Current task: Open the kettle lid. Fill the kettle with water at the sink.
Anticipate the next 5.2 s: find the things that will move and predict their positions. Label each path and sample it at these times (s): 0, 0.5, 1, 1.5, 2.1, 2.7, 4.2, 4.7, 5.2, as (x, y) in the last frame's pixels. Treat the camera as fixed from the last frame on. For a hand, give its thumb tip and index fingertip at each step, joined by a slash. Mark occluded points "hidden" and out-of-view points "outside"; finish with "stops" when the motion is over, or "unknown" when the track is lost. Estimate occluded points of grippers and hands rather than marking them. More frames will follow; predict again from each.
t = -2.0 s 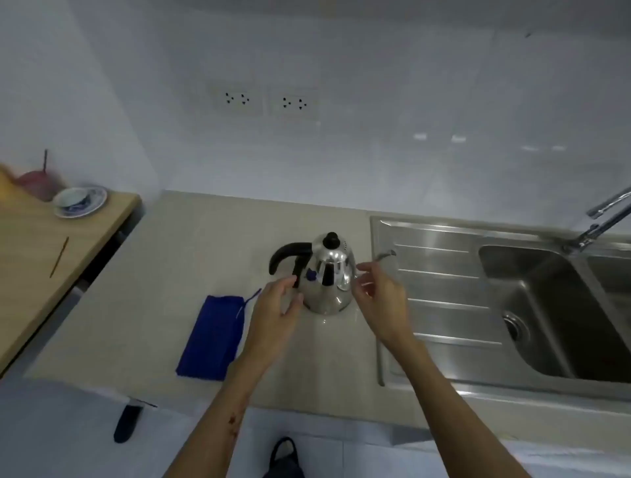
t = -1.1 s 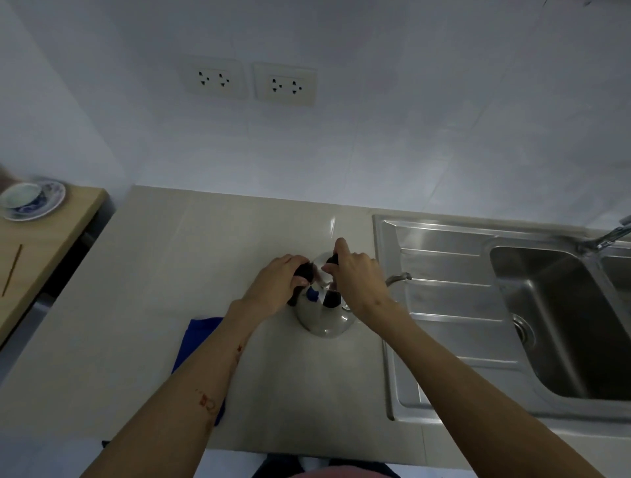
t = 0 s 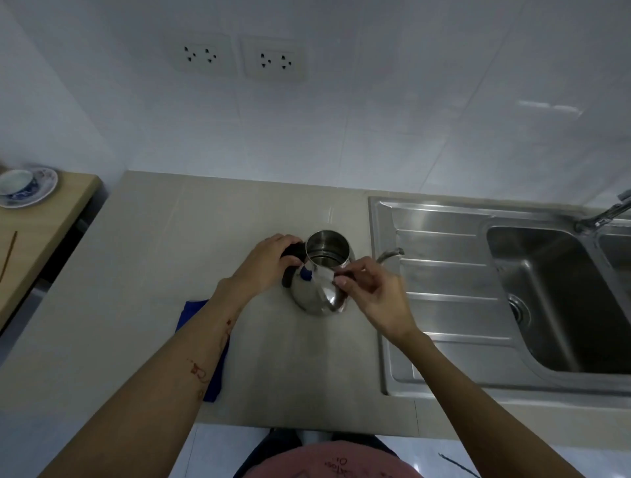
steel gooseneck kettle: (322, 278) (324, 277) (324, 275) (375, 262) (568, 255) (592, 243) (597, 232) (592, 234) (592, 235)
steel kettle lid with black knob: (335, 282) (328, 342) (330, 340) (332, 339) (332, 339) hidden hidden hidden hidden
chrome faucet lever: hidden hidden hidden hidden (613, 213) (613, 213) (615, 207) (606, 203) (612, 199)
left hand: (296, 258)/(300, 243) (297, 259)/(300, 242) (302, 262)/(287, 263) (368, 244)/(346, 251) (592, 230)/(558, 229) (627, 215)/(593, 218) (622, 207)/(586, 212) (615, 210)/(581, 215) (619, 212)/(583, 216)
right hand: (338, 279)/(342, 275) (327, 345)/(332, 329) (336, 339)/(344, 324) (423, 300)/(427, 301) outside outside (615, 235)/(619, 191) (600, 231)/(596, 189) (614, 244)/(595, 214)

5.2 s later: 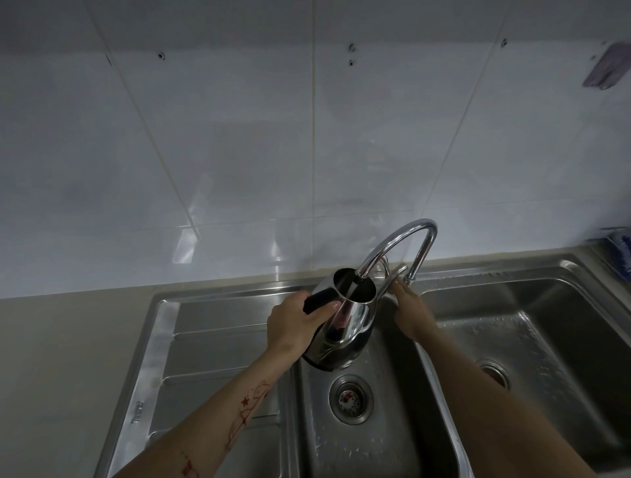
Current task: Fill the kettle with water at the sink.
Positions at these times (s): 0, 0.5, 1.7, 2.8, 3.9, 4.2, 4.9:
steel gooseneck kettle: (342, 323) (345, 322) (346, 321) (344, 313) (349, 316) (347, 320) (299, 357)
chrome faucet lever: (385, 264) (385, 264) (385, 264) (386, 266) (401, 273) (402, 275) (397, 278)
left hand: (339, 301)/(322, 303) (338, 298)/(324, 301) (338, 297)/(323, 302) (335, 294)/(321, 300) (339, 298)/(326, 301) (337, 299)/(323, 306) (289, 330)/(274, 345)
right hand: (407, 313)/(387, 279) (399, 316)/(389, 313) (401, 313)/(391, 308) (390, 288)/(384, 271) (404, 294)/(400, 266) (409, 299)/(404, 264) (380, 332)/(373, 319)

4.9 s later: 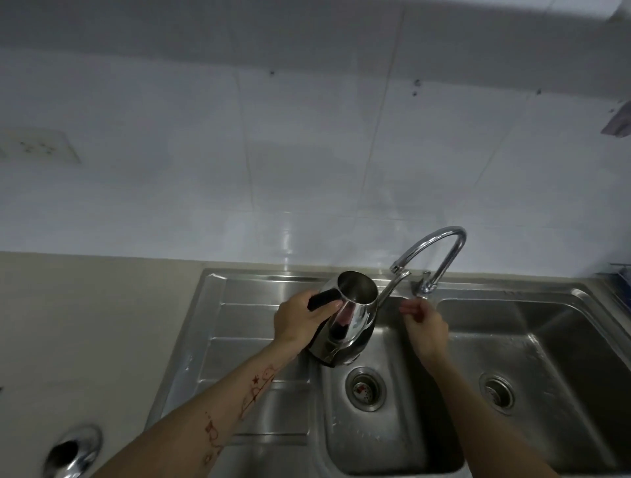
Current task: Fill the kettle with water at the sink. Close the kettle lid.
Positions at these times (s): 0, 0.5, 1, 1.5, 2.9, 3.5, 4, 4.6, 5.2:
steel gooseneck kettle: (346, 322) (148, 404) outside outside outside outside outside outside outside
steel kettle lid with black knob: (72, 452) (72, 452) (72, 452) (72, 452) outside outside (18, 343) stops
left hand: (340, 299)/(326, 310) (194, 351)/(192, 351) (10, 341)/(10, 378) outside outside/(3, 336) outside/(11, 346) outside/(9, 348) (1, 341)/(10, 349) outside/(13, 345)
right hand: (409, 318)/(403, 307) (306, 338)/(302, 334) (173, 366)/(168, 359) (115, 372)/(104, 367) outside outside/(8, 327) (6, 342)/(30, 324) outside/(24, 321) (10, 341)/(29, 323)

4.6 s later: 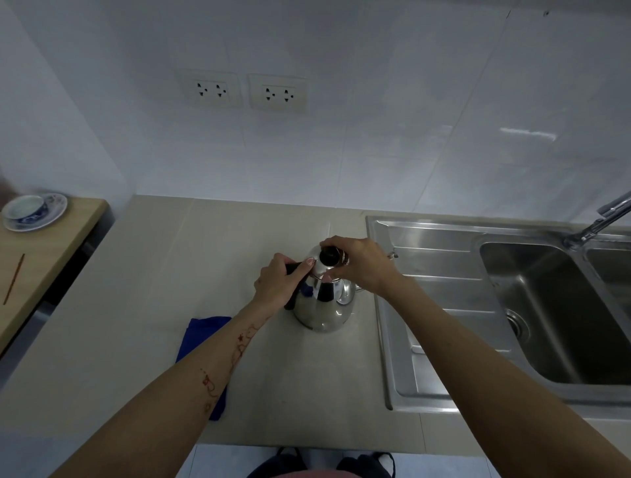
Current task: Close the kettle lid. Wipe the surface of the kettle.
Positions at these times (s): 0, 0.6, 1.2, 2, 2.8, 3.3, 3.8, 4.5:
blue cloth: (203, 359) (203, 359) (203, 359) (203, 359) (223, 357) (285, 306) (349, 275) (347, 270)
left hand: (313, 259)/(296, 269) (314, 255)/(298, 267) (315, 258)/(298, 267) (267, 287)/(254, 277) (215, 353)/(208, 354) (257, 306)/(267, 294) (295, 279)/(287, 267) (297, 280)/(292, 269)
right hand: (322, 278)/(324, 245) (325, 259)/(324, 247) (326, 260)/(324, 247) (326, 269)/(318, 250) (241, 347)/(251, 339) (279, 309)/(284, 286) (340, 282)/(349, 242) (333, 299)/(339, 261)

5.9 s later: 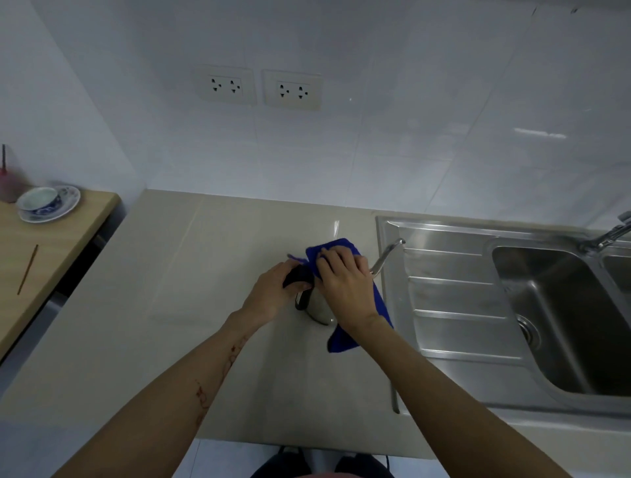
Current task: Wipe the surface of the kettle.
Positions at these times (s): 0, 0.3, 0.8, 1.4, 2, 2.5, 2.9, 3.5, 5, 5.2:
steel gooseneck kettle: (320, 303) (321, 299) (331, 278) (340, 256) (343, 256) (337, 276) (339, 262) (348, 272) (339, 273) (334, 279)
steel kettle lid with black knob: (334, 259) (334, 259) (334, 259) (329, 209) (335, 212) (328, 210) (321, 203) (323, 209) (309, 207) (311, 214)
blue cloth: (347, 288) (353, 287) (353, 285) (364, 300) (354, 285) (369, 253) (386, 265) (410, 191) (394, 268) (384, 293)
left hand: (310, 281)/(307, 271) (308, 284)/(306, 273) (300, 256)/(309, 281) (285, 232)/(293, 247) (285, 230)/(283, 248) (281, 232)/(279, 251) (274, 230)/(274, 249) (276, 237)/(276, 258) (263, 231)/(257, 256) (261, 237)/(256, 257)
right hand: (319, 282)/(321, 265) (336, 299)/(331, 272) (344, 312)/(330, 276) (368, 311)/(326, 299) (339, 290)/(312, 291) (329, 270)/(343, 226) (359, 268)/(372, 232) (393, 209)/(398, 184) (385, 236)/(369, 243) (375, 259)/(368, 266)

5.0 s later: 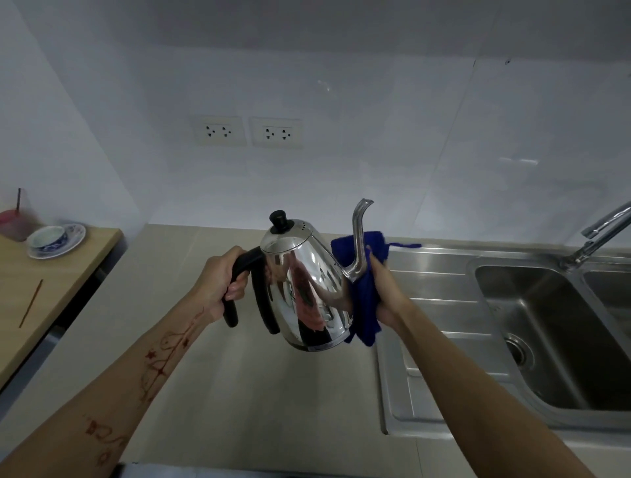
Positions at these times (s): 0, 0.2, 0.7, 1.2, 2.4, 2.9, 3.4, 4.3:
steel gooseneck kettle: (307, 287) (304, 292) (305, 288) (311, 294) (304, 311) (303, 315) (313, 318) (310, 320)
steel kettle lid with black knob: (284, 232) (287, 238) (293, 236) (304, 249) (300, 274) (302, 284) (309, 293) (308, 293)
blue cloth: (364, 284) (357, 308) (354, 317) (355, 283) (338, 300) (336, 313) (344, 303) (337, 295)
left hand: (247, 255)/(239, 276) (245, 260)/(239, 278) (249, 260)/(248, 277) (260, 275)/(266, 292) (270, 306)/(286, 319) (268, 308)/(285, 329) (287, 323)/(301, 346) (287, 318)/(300, 340)
right hand: (359, 256)/(345, 263) (352, 278)/(345, 284) (370, 268)/(346, 279) (349, 269)/(338, 280) (323, 293)/(324, 295) (337, 303)/(335, 296) (345, 289)/(342, 286) (337, 282)/(329, 285)

